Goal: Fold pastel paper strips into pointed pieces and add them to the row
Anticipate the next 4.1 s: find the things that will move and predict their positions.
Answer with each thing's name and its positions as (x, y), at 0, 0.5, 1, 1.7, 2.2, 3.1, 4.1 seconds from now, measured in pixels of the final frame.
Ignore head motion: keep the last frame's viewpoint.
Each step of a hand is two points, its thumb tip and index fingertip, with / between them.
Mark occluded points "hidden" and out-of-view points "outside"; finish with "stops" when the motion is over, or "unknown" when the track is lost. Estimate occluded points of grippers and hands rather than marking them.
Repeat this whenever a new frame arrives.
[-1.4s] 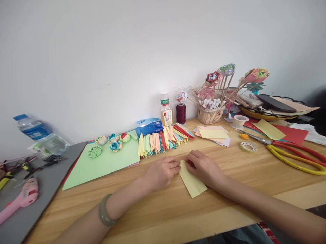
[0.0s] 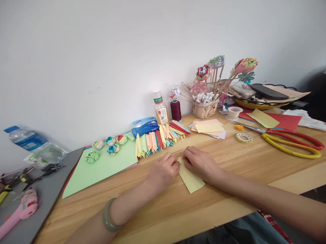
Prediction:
pale yellow paper strip: (191, 177) (191, 178) (191, 178) (190, 176) (187, 175) (181, 157) (181, 156)
left hand: (178, 163)/(177, 168) (179, 168)/(182, 164) (180, 167)/(184, 161) (180, 168)/(182, 163) (178, 166)/(180, 159) (179, 169)/(180, 169) (182, 170)/(182, 169)
right hand: (187, 157)/(187, 160) (185, 159)/(185, 163) (183, 161)/(182, 164) (190, 164)/(184, 165) (201, 181)/(199, 189) (188, 162)/(187, 167) (188, 161)/(189, 164)

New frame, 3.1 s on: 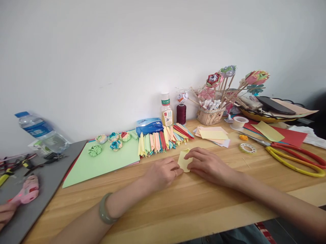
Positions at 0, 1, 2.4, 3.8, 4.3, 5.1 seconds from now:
pale yellow paper strip: (184, 160) (184, 159) (196, 182) (197, 183) (191, 165) (193, 172)
left hand: (181, 171)/(181, 171) (184, 173)/(183, 172) (182, 172)/(185, 169) (182, 173)/(186, 171) (182, 172)/(177, 176) (185, 178)/(182, 177)
right hand: (191, 166)/(188, 170) (190, 164)/(191, 168) (191, 161)/(192, 165) (196, 172)/(193, 175) (215, 175)/(209, 173) (207, 174)/(203, 174)

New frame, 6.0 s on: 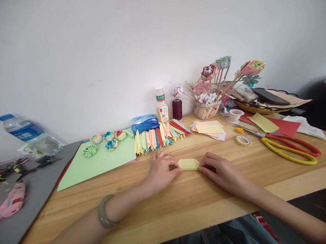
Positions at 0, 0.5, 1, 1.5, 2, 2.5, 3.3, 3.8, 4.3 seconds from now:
pale yellow paper strip: (188, 164) (189, 165) (188, 165) (188, 165) (191, 165) (189, 164) (185, 174) (188, 172) (189, 173)
left hand: (181, 170)/(180, 171) (181, 168)/(179, 172) (178, 167)/(179, 172) (178, 167)/(178, 172) (177, 168)/(182, 166) (179, 169)/(185, 172) (183, 173)/(187, 173) (178, 171)/(185, 173) (177, 175)/(186, 171)
right hand: (201, 166)/(202, 172) (200, 166)/(203, 172) (199, 165)/(202, 171) (201, 165)/(203, 169) (207, 164)/(204, 170) (210, 173)/(198, 175) (200, 169)/(188, 165) (201, 171)/(194, 168) (202, 172)/(194, 173)

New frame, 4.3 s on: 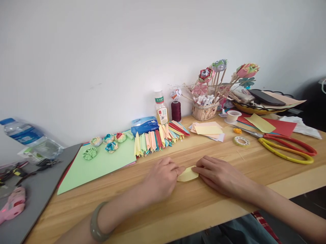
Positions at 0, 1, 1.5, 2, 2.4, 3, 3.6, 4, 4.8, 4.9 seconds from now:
pale yellow paper strip: (188, 174) (186, 164) (187, 163) (185, 163) (185, 162) (185, 164) (182, 167) (183, 173) stops
left hand: (177, 176)/(185, 172) (177, 170)/(179, 168) (180, 166)/(183, 165) (178, 168)/(178, 169) (178, 166)/(178, 169) (174, 170)/(174, 167) (175, 178)/(182, 170) (175, 190)/(182, 178) (175, 188)/(179, 179) (174, 188)/(179, 179)
right hand: (201, 172)/(194, 174) (195, 162)/(192, 163) (197, 163)/(196, 167) (196, 161)/(196, 166) (194, 157)/(195, 163) (195, 158)/(195, 163) (194, 181)/(184, 167) (197, 198)/(184, 174) (202, 195)/(186, 172) (202, 194)/(187, 172)

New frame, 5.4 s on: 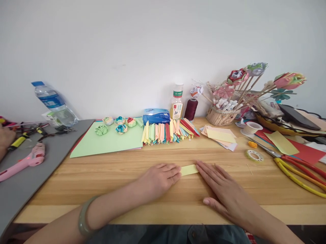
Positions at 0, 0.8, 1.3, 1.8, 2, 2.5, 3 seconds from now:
left hand: (173, 179)/(181, 175) (174, 172)/(180, 174) (183, 173)/(181, 175) (177, 166)/(177, 168) (176, 165)/(176, 168) (176, 165)/(182, 160) (175, 165)/(178, 166)
right hand: (201, 198)/(195, 166) (194, 186)/(188, 172) (195, 170)/(194, 175) (192, 163)/(191, 167) (191, 162)/(192, 167) (194, 161)/(193, 164) (193, 158)/(191, 160)

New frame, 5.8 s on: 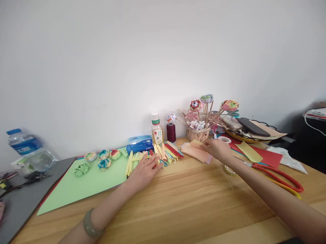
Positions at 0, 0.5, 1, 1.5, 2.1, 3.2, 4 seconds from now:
pale yellow paper strip: (199, 144) (184, 170) (177, 213) (179, 212) (178, 212) (179, 210) (177, 213)
left hand: (155, 171)/(163, 165) (168, 189)/(174, 182) (171, 222)/(176, 226) (162, 215)/(168, 203) (161, 216)/(167, 209) (172, 220)/(180, 216) (156, 230)/(168, 219)
right hand: (202, 147)/(203, 143) (193, 170)/(187, 169) (190, 213)/(188, 217) (195, 204)/(187, 192) (196, 204)/(189, 195) (197, 204)/(189, 195) (213, 238)/(187, 216)

